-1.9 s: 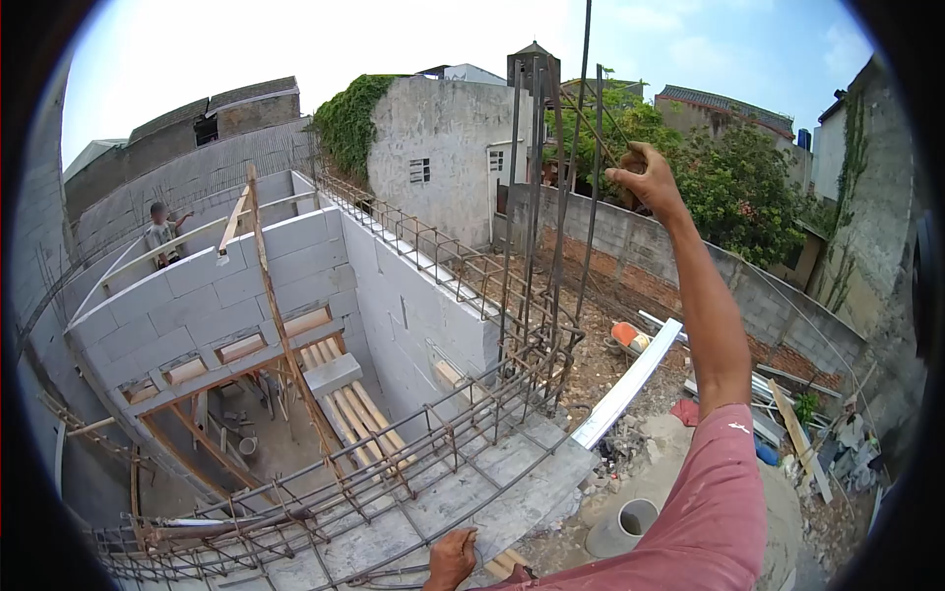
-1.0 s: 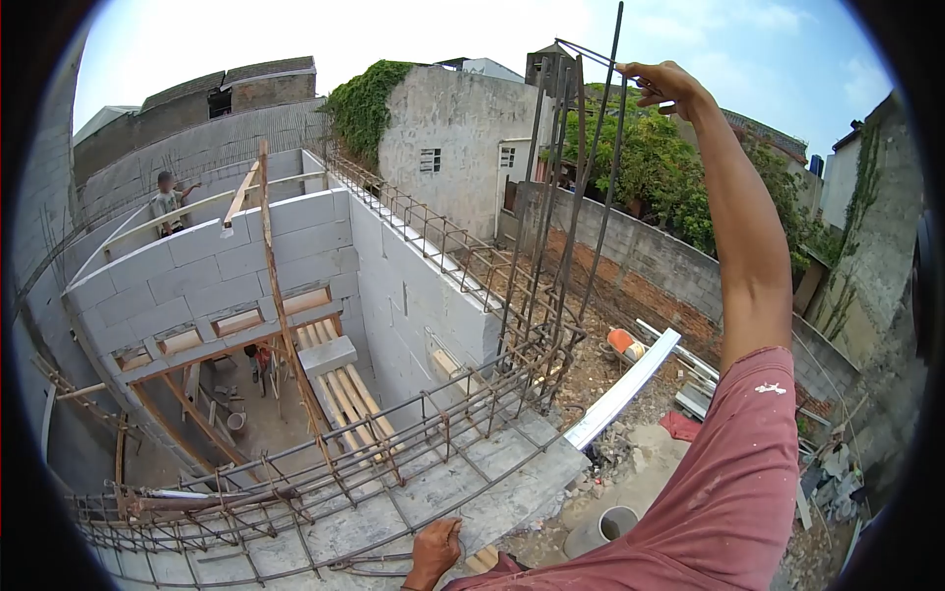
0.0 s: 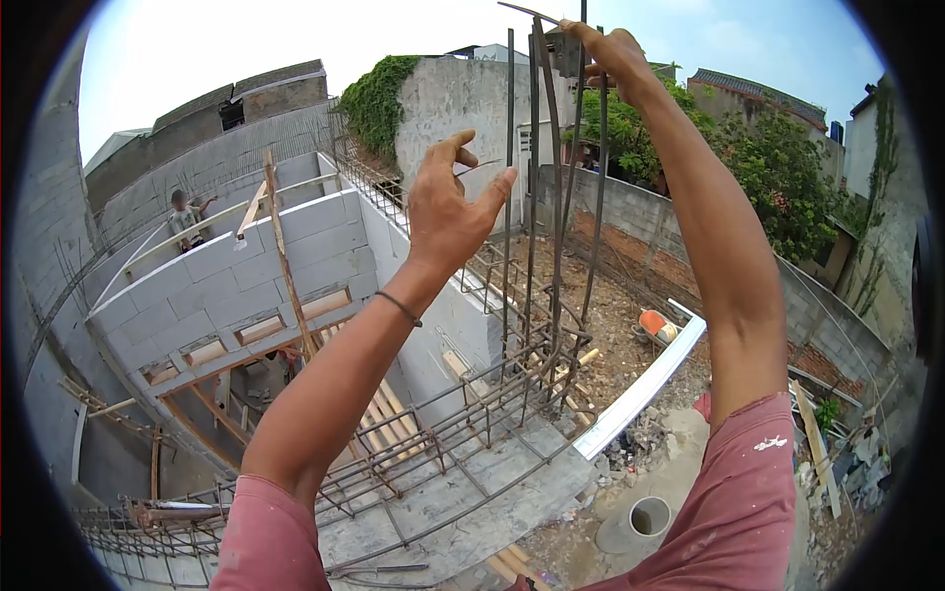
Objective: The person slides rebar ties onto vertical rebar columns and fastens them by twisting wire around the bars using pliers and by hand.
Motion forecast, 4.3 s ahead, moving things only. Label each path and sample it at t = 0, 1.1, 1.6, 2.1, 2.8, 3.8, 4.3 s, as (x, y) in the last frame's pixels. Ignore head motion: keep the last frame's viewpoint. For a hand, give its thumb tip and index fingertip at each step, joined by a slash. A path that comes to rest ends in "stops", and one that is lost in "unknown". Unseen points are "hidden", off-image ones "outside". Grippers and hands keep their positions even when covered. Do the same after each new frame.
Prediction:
rectangular rebar tie (stirrup): (543, 21) (526, 34) (532, 43) (534, 41) (533, 47) (554, 49) (536, 115)
left hand: (507, 175)/(464, 143) (574, 88)/(518, 53) (566, 92)/(520, 53) (575, 92)/(521, 52) (568, 91)/(511, 60) (528, 39)/(512, 67) (512, 100)/(507, 94)
right hand: (563, 26)/(582, 54) (532, 21)/(577, 27) (542, 26)/(569, 31) (547, 31)/(582, 42) (547, 63)/(594, 65) (540, 48)/(601, 59) (539, 85)/(585, 85)

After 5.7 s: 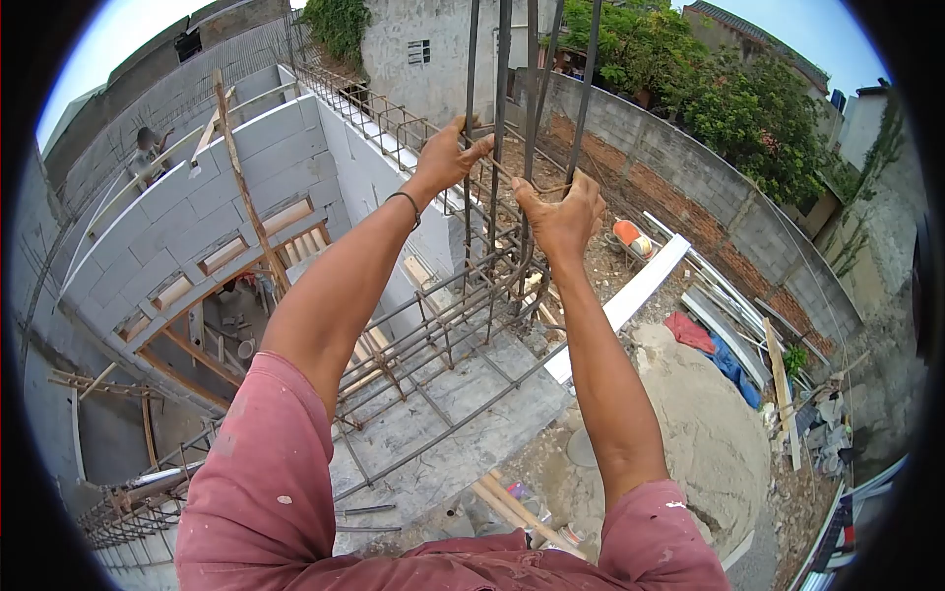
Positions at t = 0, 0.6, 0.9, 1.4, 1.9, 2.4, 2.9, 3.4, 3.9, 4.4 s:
left hand: (497, 141)/(473, 118) (491, 129)/(457, 106) outside outside outside outside outside outside outside (518, 17)/(487, 41)
right hand: (514, 187)/(580, 173) (531, 204)/(554, 178) (515, 198)/(537, 184) (522, 194)/(534, 184) (528, 192)/(536, 181) (534, 194)/(540, 181) (587, 180)/(607, 165) (637, 131)/(613, 113) (581, 116)/(622, 118) (566, 87)/(612, 72)

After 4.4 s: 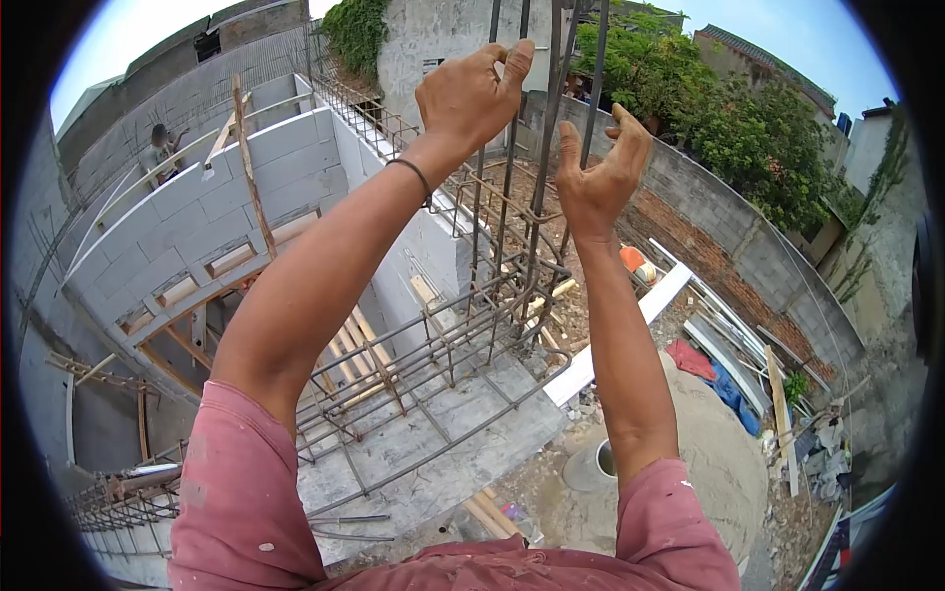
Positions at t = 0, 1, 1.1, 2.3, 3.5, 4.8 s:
steel pliers: (347, 527) (347, 527) (347, 527) (308, 533) (595, 196) (565, 180)
thin binding wire: hidden hidden hidden (229, 552) (295, 504) (296, 505)
left hand: (532, 53)/(502, 74) (524, 201)/(469, 173) (528, 201)/(463, 170) (218, 544)/(237, 544) (296, 490)/(295, 491) (295, 493)/(296, 494)
right hand: (574, 122)/(618, 108) (567, 196)/(557, 187) (568, 196)/(557, 186) (370, 544)/(361, 527) (616, 240)/(621, 252) (596, 212)/(595, 215)

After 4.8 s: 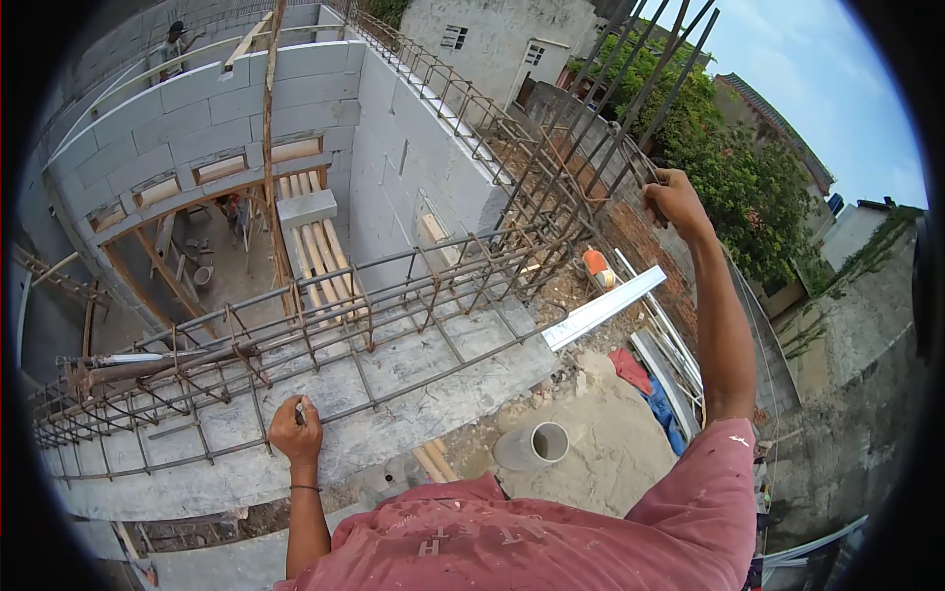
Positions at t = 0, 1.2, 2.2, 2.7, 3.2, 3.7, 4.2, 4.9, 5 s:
steel pliers: (638, 160) (592, 133) (612, 208) (624, 227) (548, 163) (539, 149) (660, 199) (598, 155) (593, 158)
right hand: (645, 189)/(643, 191) (597, 152)/(603, 130) (628, 227)/(629, 201) (641, 244)/(644, 229) (544, 189)/(547, 182) (532, 162)/(536, 168) (653, 231)/(652, 228) (619, 182)/(615, 180) (619, 183)/(613, 179)

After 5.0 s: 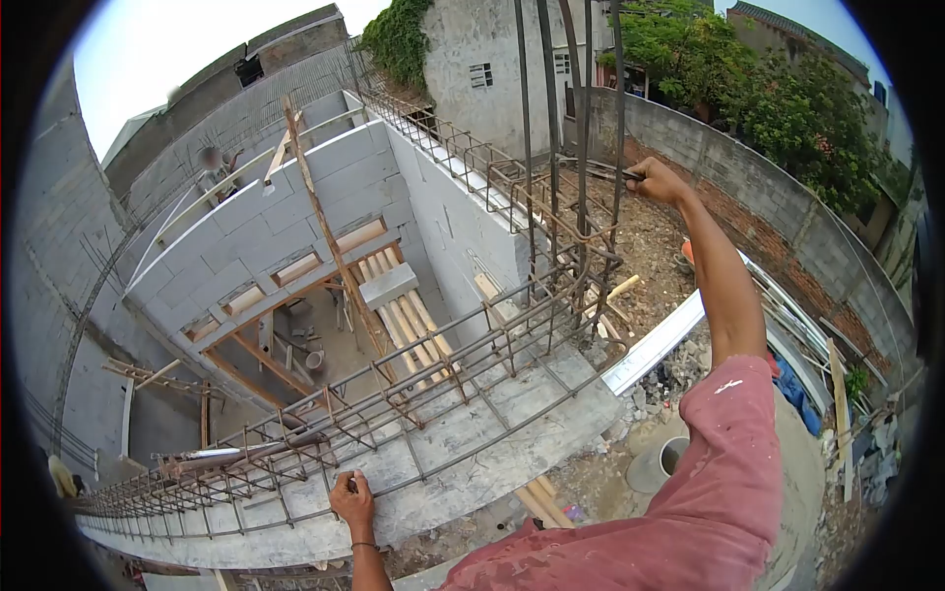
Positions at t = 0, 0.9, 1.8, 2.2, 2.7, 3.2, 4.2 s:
steel pliers: (600, 167) (586, 391) (509, 407) stops
thin binding wire: (351, 483) (348, 487) (430, 470) (567, 459) (641, 422) (635, 535) (692, 5)
left hand: (356, 471)/(356, 480) (353, 475)/(357, 480) (415, 456)/(425, 443) (545, 416)/(543, 370) outside outside (536, 146)/(477, 129)
right hand: (634, 185)/(625, 184) (600, 407)/(599, 403) (437, 490)/(432, 474) (552, 467)/(544, 467) (640, 423)/(635, 423) (633, 529)/(630, 528) outside/(627, 3)

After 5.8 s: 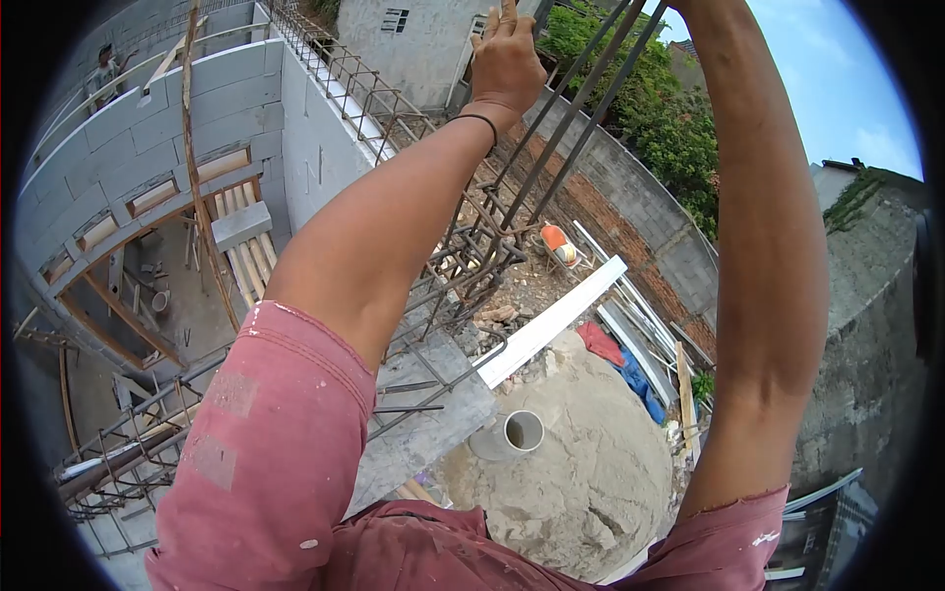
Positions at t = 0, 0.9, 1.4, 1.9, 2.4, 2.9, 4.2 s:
rectangular rebar tie (stirrup): (495, 211) (476, 194) (486, 193) (485, 189) (481, 188) (474, 195) (469, 205)

